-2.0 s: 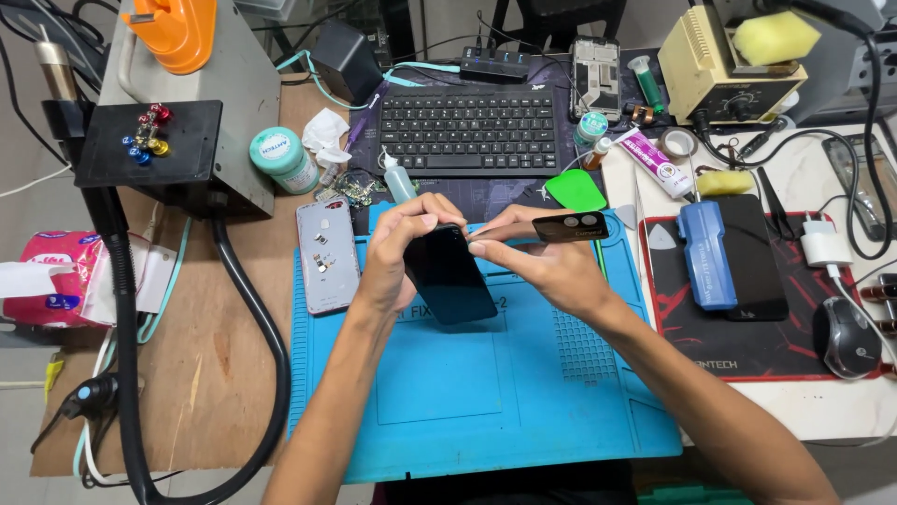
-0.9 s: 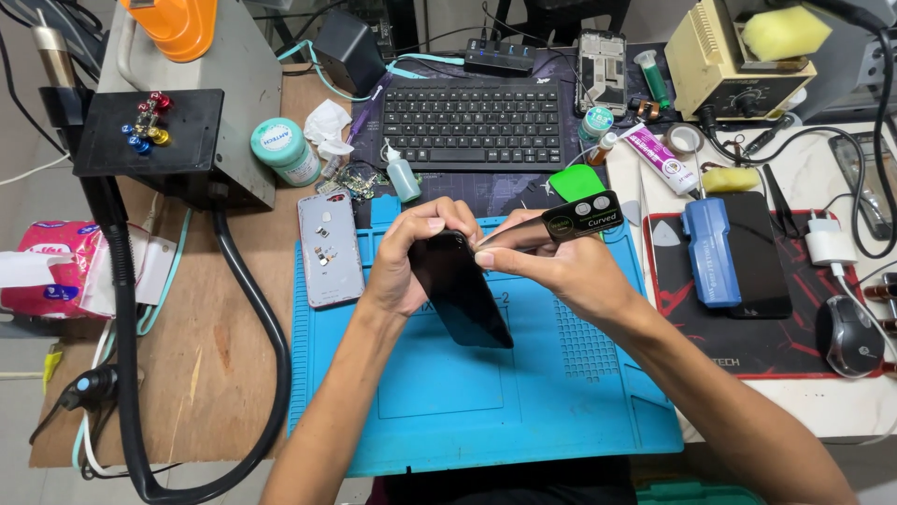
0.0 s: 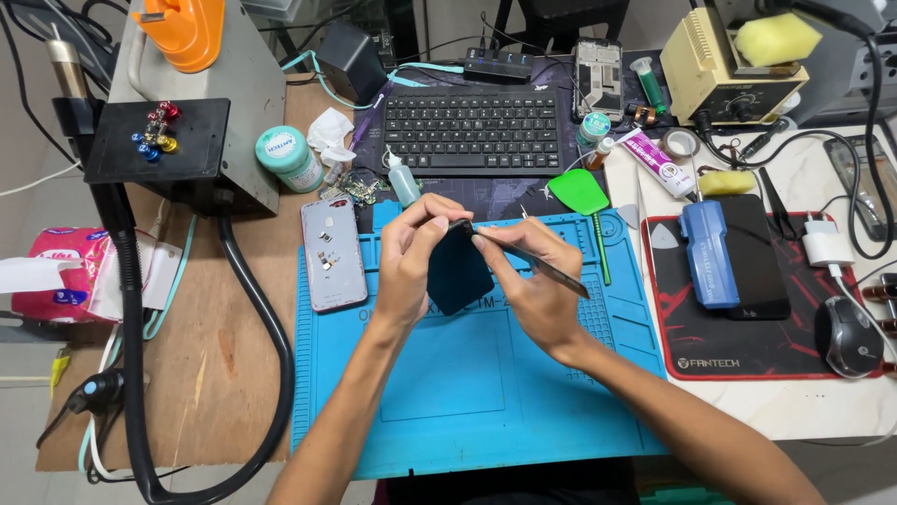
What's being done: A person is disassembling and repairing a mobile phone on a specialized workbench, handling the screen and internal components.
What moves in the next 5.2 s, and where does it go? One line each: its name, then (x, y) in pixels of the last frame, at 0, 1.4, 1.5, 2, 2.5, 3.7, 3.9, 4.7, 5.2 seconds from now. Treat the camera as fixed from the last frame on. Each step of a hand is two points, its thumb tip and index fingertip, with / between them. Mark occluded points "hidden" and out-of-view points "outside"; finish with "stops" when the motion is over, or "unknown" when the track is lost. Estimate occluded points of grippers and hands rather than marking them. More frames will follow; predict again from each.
black smartphone: (457, 269) (460, 305) (461, 307) (469, 313) (472, 317) (473, 323) (472, 324) (464, 316) (440, 268)
thin metal pry tool with black label: (533, 261) (551, 235) (555, 237) (575, 258) (568, 246) (569, 261) (569, 261) (562, 252) (532, 241)
left hand: (444, 218)/(468, 222) (446, 244)/(473, 253) (446, 245)/(473, 254) (449, 247)/(477, 258) (453, 245)/(473, 256) (453, 250)/(471, 262) (452, 249)/(470, 263) (448, 247)/(471, 260) (440, 219)/(470, 220)
right hand: (481, 236)/(478, 231) (481, 281)/(478, 275) (483, 283)/(485, 271) (491, 287)/(497, 275) (490, 277)/(491, 272) (491, 282)/(487, 278) (491, 280)/(487, 277) (489, 277)/(483, 276) (476, 238)/(473, 232)

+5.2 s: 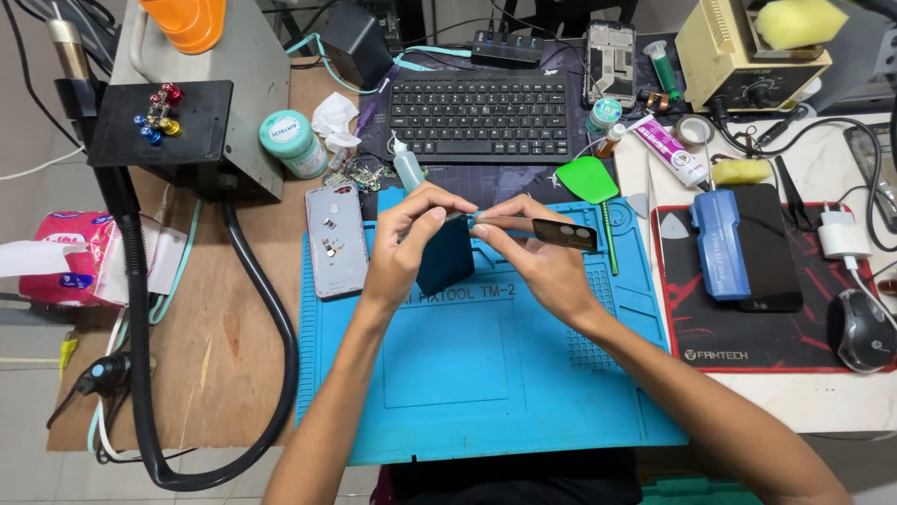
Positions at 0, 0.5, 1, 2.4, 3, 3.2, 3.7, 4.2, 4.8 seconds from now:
thin metal pry tool with black label: (538, 229) (530, 235) (524, 234) (509, 226) (528, 211) (527, 208) (521, 206) (517, 202) (504, 225)
left hand: (445, 205)/(475, 207) (426, 202)/(457, 200) (429, 203)/(458, 201) (417, 205)/(446, 205) (434, 200)/(462, 204) (432, 205)/(458, 210) (422, 207)/(449, 211) (412, 204)/(437, 204) (401, 221)/(425, 230)
right hand: (482, 226)/(478, 220) (473, 217)/(474, 209) (467, 215)/(468, 207) (453, 220)/(454, 216) (466, 219)/(464, 216) (467, 225)/(465, 223) (463, 225)/(460, 225) (457, 228)/(456, 227) (449, 233)/(443, 232)

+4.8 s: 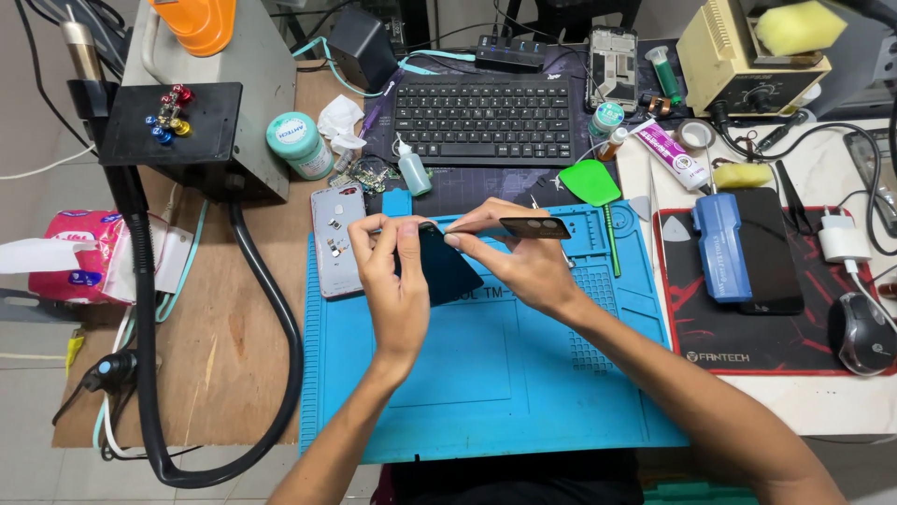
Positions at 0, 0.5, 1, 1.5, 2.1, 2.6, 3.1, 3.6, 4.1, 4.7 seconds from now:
black smartphone: (442, 264) (437, 266) (437, 270) (436, 270) (433, 273) (437, 270) (437, 273) (432, 265) (430, 267) (468, 252)
thin metal pry tool with black label: (509, 226) (505, 218) (502, 218) (505, 262) (489, 288) (497, 241) (495, 253) (498, 255) (498, 261) (544, 238)
left hand: (407, 221)/(430, 229) (425, 218)/(435, 233) (424, 222)/(434, 240) (418, 223)/(432, 240) (424, 227)/(437, 241) (411, 220)/(430, 239) (426, 261)/(447, 231) (459, 264)/(438, 212) (454, 268)/(439, 215) (489, 255)/(479, 198)
right hand: (455, 233)/(448, 232) (448, 239)/(444, 236) (444, 245)/(442, 242) (441, 255)/(443, 248) (437, 253)/(436, 248) (449, 246)/(443, 239) (452, 253)/(438, 252) (452, 243)/(441, 240) (449, 248)/(438, 246) (495, 232)/(492, 224)

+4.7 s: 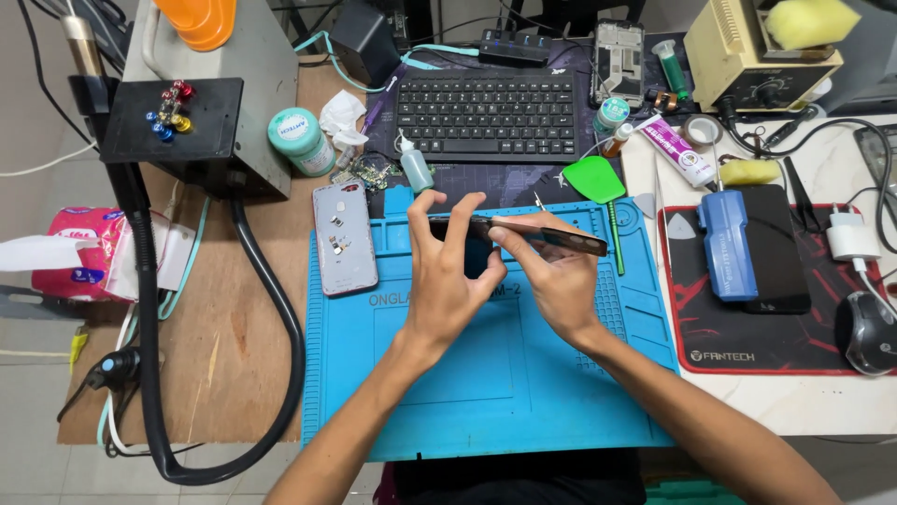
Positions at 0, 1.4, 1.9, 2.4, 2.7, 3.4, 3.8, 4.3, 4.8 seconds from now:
black smartphone: (469, 250) (487, 237) (486, 245) (465, 247) (455, 241) (459, 255) (466, 223) (483, 197) (478, 206)
thin metal pry tool with black label: (547, 236) (565, 208) (549, 214) (524, 221) (528, 234) (497, 241) (503, 201) (525, 178) (516, 188)
left hand: (491, 253)/(481, 195) (511, 255)/(459, 186) (511, 261)/(460, 196) (497, 256)/(434, 197) (489, 251)/(410, 188) (467, 266)/(484, 224) (474, 227)/(493, 187) (486, 203)/(514, 165) (475, 211)/(505, 170)
right hand: (497, 230)/(494, 222) (539, 228)/(534, 213) (521, 224)/(519, 217) (501, 227)/(497, 219) (500, 237)/(494, 233) (514, 254)/(496, 253) (515, 207)/(508, 218) (534, 187)/(532, 204) (524, 195)/(527, 216)

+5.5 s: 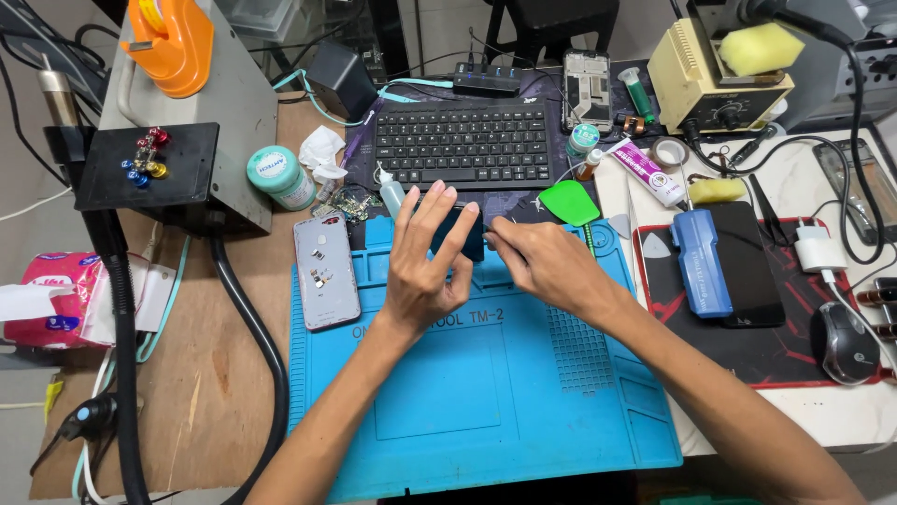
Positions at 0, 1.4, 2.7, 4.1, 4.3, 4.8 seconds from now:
black smartphone: (448, 234) (460, 232) (449, 247) (477, 237) (476, 229) (448, 233)
thin metal pry tool with black label: (489, 231) (494, 240) (474, 255) (527, 237) (532, 245) (540, 245)
left hand: (450, 246)/(479, 208) (462, 242)/(496, 208) (424, 265)/(455, 228) (502, 251)/(471, 186) (505, 246)/(440, 174) (459, 262)/(468, 192)
right hand: (496, 233)/(503, 255) (503, 243)/(500, 259) (488, 264)/(475, 259) (522, 234)/(530, 258) (519, 233)/(527, 261) (525, 244)/(533, 275)

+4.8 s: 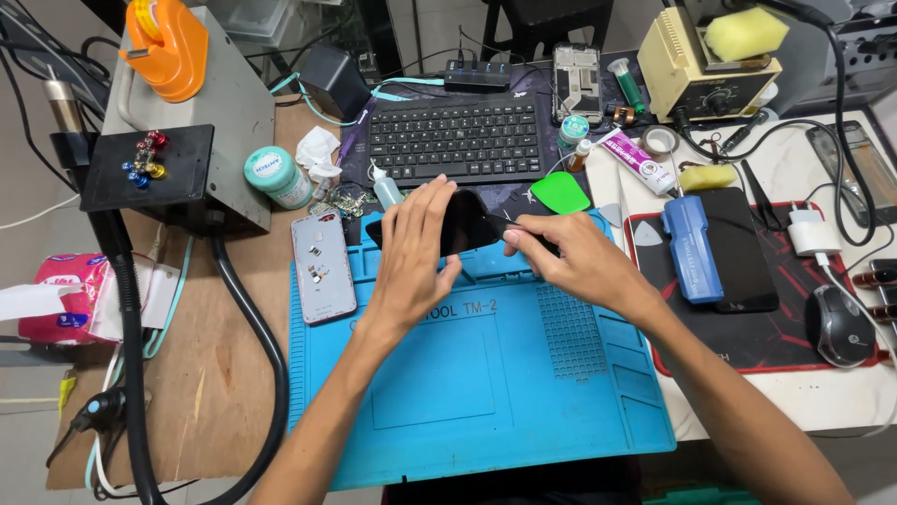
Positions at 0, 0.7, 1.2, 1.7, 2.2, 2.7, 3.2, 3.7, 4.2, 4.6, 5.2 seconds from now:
black smartphone: (437, 226) (444, 262) (446, 262) (444, 256) (450, 267) (449, 267) (450, 267) (453, 250) (456, 256) (459, 257) (464, 258)
thin metal pry tool with black label: (526, 234) (527, 257) (530, 252) (528, 244) (532, 245) (535, 240) (530, 234) (530, 212) (534, 219) (538, 220) (543, 214)
left hand: (450, 254)/(454, 184) (449, 285)/(477, 226) (452, 287)/(480, 228) (454, 282)/(469, 218) (459, 290)/(484, 232) (457, 289)/(481, 231) (459, 290)/(484, 232) (461, 276)/(475, 206) (474, 281)/(481, 215) (481, 280)/(483, 217) (489, 284)/(484, 218)
right hand: (511, 233)/(520, 264) (517, 260)/(527, 277) (515, 256)/(516, 271) (511, 244)/(511, 256) (516, 249)/(521, 261) (517, 243)/(520, 253) (513, 244)/(515, 254) (517, 233)/(513, 212) (504, 226)/(510, 220) (511, 225)/(517, 222) (516, 216)/(524, 216)

